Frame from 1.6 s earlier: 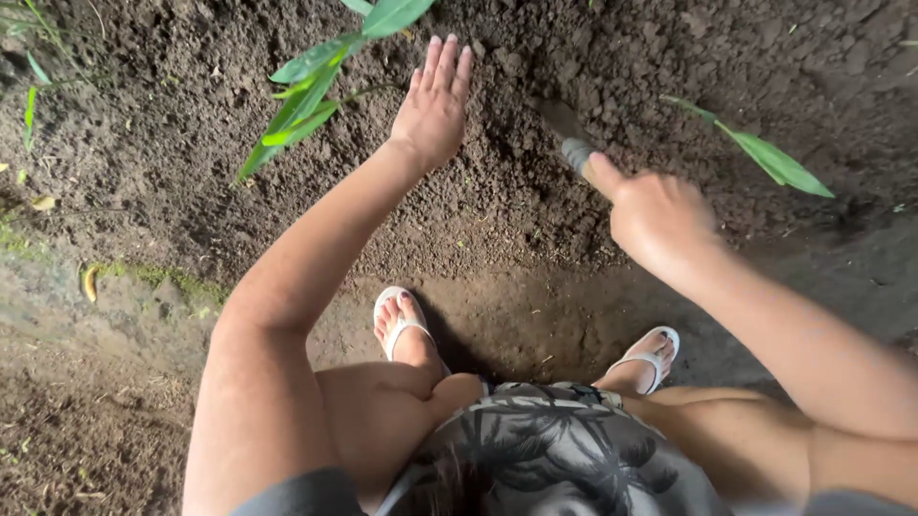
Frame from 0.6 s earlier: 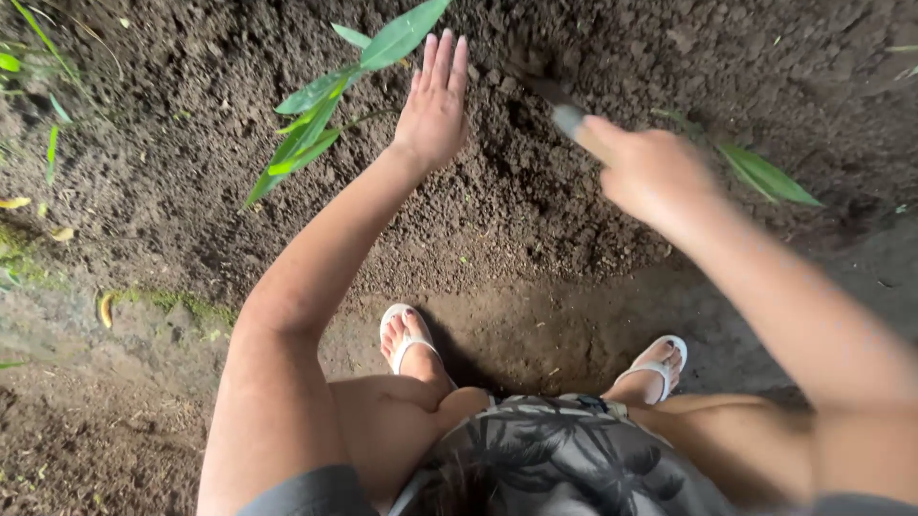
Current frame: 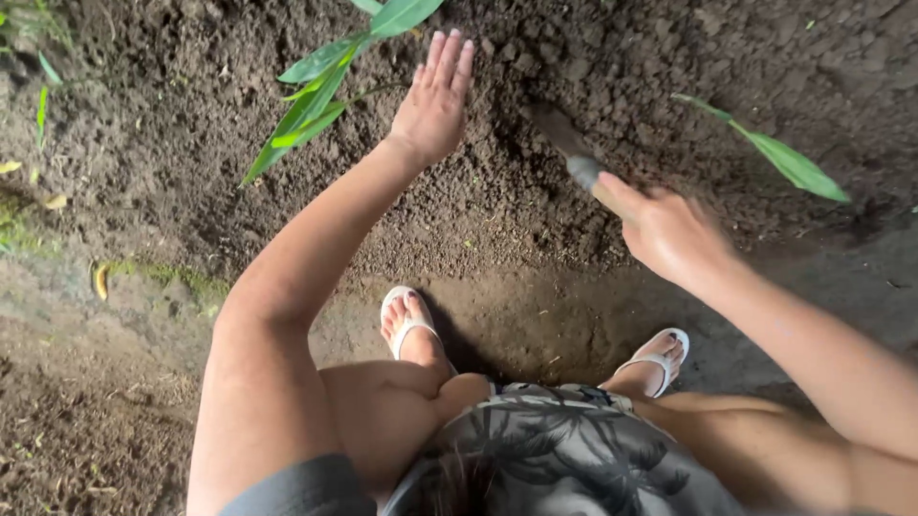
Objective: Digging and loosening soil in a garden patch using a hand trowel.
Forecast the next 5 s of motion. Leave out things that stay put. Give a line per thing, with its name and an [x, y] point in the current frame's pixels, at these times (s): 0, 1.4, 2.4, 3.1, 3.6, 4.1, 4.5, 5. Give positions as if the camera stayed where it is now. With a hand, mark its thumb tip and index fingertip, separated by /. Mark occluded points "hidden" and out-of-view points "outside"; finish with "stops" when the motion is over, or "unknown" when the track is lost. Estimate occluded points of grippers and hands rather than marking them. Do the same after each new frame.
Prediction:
hand trowel with wooden handle: [584, 169] [645, 207] [677, 200] [665, 248] [659, 234] [688, 234] [667, 242] [690, 249]
left hand: [432, 102]/[467, 39] [473, 104]/[496, 42] [503, 103]/[542, 41] [508, 108]/[556, 47] [483, 103]/[536, 42] [492, 124]/[568, 83] [505, 162]/[572, 125] [541, 183]/[589, 144]
right hand: [633, 225]/[607, 176] [698, 258]/[671, 203] [743, 260]/[702, 206] [739, 293]/[682, 258] [713, 275]/[672, 236] [745, 286]/[713, 243] [718, 280]/[677, 247] [751, 287]/[704, 263]

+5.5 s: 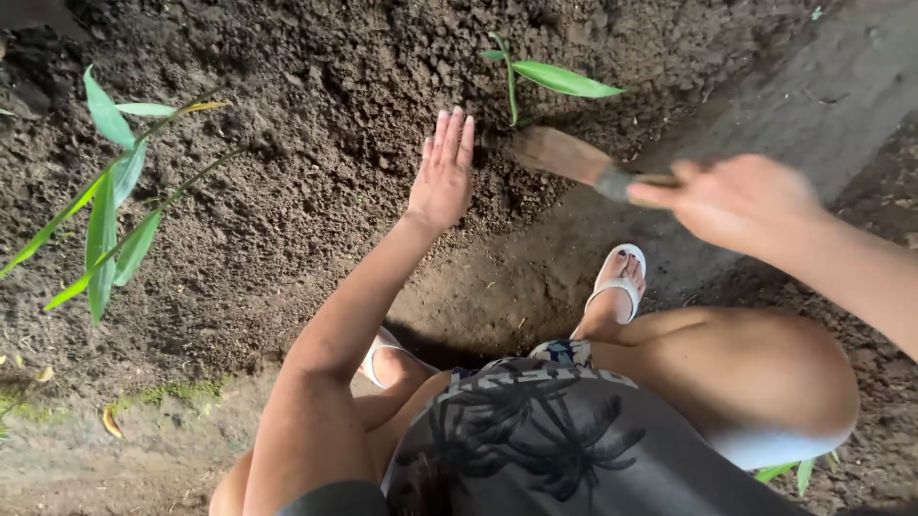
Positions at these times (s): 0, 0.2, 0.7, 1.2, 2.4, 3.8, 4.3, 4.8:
hand trowel with wooden handle: [615, 182] [593, 185] [480, 183] [441, 210] [270, 156] hidden hidden hidden
left hand: [442, 170]/[468, 114] [440, 165]/[468, 110] [338, 179]/[358, 121] [305, 228]/[312, 181] [317, 226]/[274, 173] [313, 212]/[273, 158] [312, 215]/[280, 163] [313, 220]/[280, 166]
right hand: [689, 203]/[624, 191] [654, 217]/[613, 194] [520, 201]/[522, 180] [497, 217]/[467, 208] [247, 75]/[250, 78] unknown

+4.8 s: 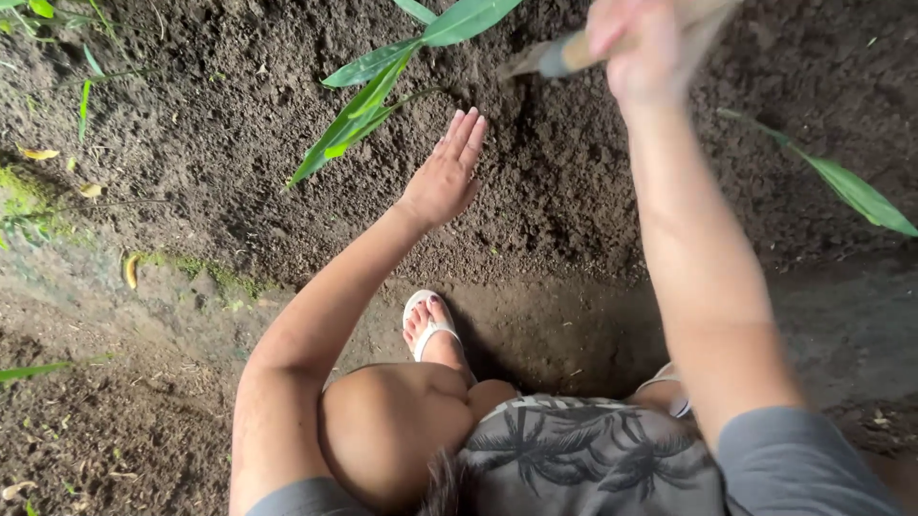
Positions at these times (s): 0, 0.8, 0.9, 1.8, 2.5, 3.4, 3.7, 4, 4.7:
hand trowel with wooden handle: hidden [583, 129] [572, 119] [530, 142] [555, 159] [598, 203] [515, 226] [578, 225] [563, 234]
left hand: [475, 180]/[482, 117] [460, 173]/[466, 113] [454, 174]/[458, 114] [408, 165]/[421, 108] [423, 175]/[431, 117] [385, 164]/[397, 115] [375, 171]/[380, 116] [393, 169]/[390, 116] [397, 172]/[391, 117]

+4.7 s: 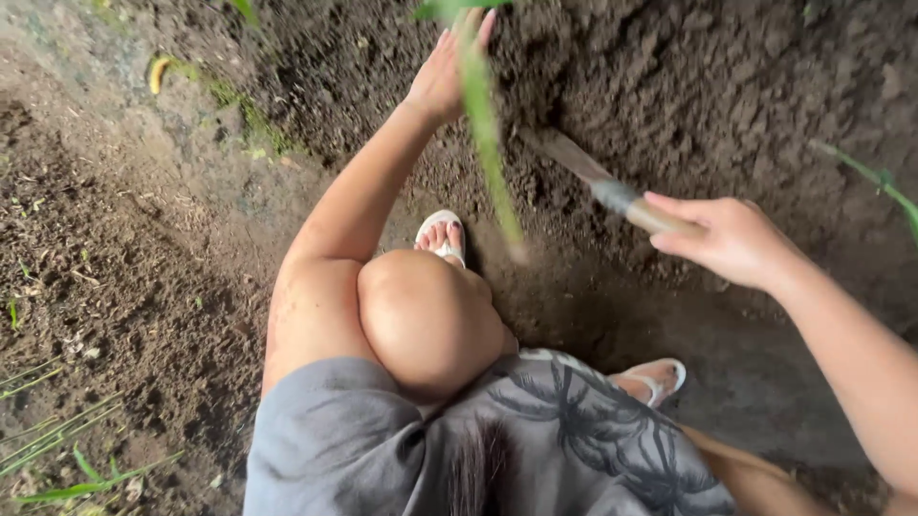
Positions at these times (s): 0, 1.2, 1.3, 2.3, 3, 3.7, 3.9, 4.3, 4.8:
hand trowel with wooden handle: [615, 196] [752, 206] [750, 186] outside outside [811, 26] [757, 12] outside outside
left hand: [468, 75]/[488, 11] [625, 65]/[687, 54] [641, 43]/[712, 16] [633, 52]/outside [617, 51]/outside [608, 42]/outside [611, 42]/outside [615, 39]/outside [620, 38]/outside
right hand: [651, 246]/[640, 199] [771, 270]/[782, 225] [763, 251]/[776, 208] [843, 59]/[873, 26] [823, 48]/outside [795, 107]/[824, 61] [757, 83]/[772, 31] [750, 4]/outside [813, 30]/outside

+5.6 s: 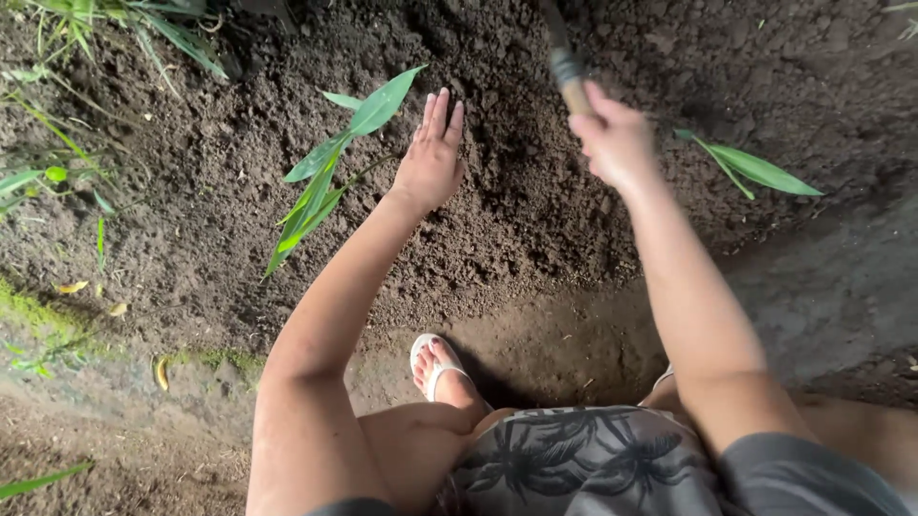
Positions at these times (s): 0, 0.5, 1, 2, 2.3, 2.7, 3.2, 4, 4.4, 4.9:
hand trowel with wooden handle: [567, 69] [564, 49] [550, 11] [584, 41] [553, 13] [561, 7] outside [572, 108] [616, 188] [610, 173]
left hand: [451, 157]/[457, 99] [455, 156]/[462, 98] [451, 159]/[456, 99] [458, 156]/[465, 98] [455, 159]/[463, 101] [462, 165]/[469, 105] [466, 155]/[474, 96] [459, 151]/[462, 88] [450, 169]/[449, 108] [448, 181]/[449, 118]
right hand: [572, 111]/[581, 77] [571, 84]/[575, 63] [548, 50]/[553, 25] [593, 78]/[600, 43] [559, 63]/[566, 36] outside [585, 22]/[576, 17] [589, 159]/[596, 117] [635, 219]/[625, 166] [657, 212]/[648, 179]

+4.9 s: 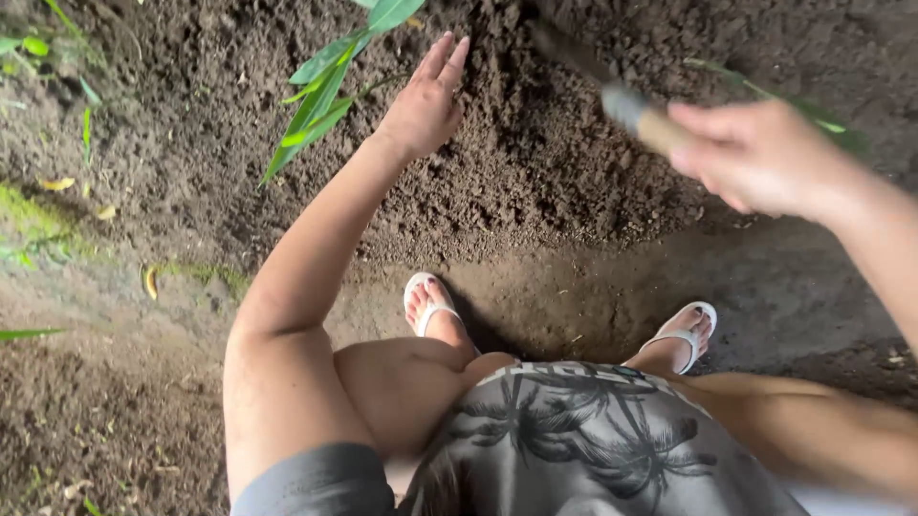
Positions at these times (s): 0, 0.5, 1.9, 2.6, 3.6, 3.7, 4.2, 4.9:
hand trowel with wooden handle: [625, 106] [630, 133] [360, 188] [301, 194] [570, 168] [544, 152] [505, 132] [547, 66]
left hand: [452, 105]/[461, 32] [464, 118]/[484, 52] [412, 192]/[384, 152] [338, 185]/[329, 182] [591, 166]/[592, 160] [577, 169]/[571, 166] [534, 149]/[534, 144] [579, 99]/[587, 64]
right hand: [668, 153]/[664, 118] [682, 169]/[673, 139] [375, 203]/[366, 188] [421, 181]/[396, 159] [627, 115]/[604, 138] [597, 119]/[578, 145] [539, 81]/[540, 120] outside/[626, 62]

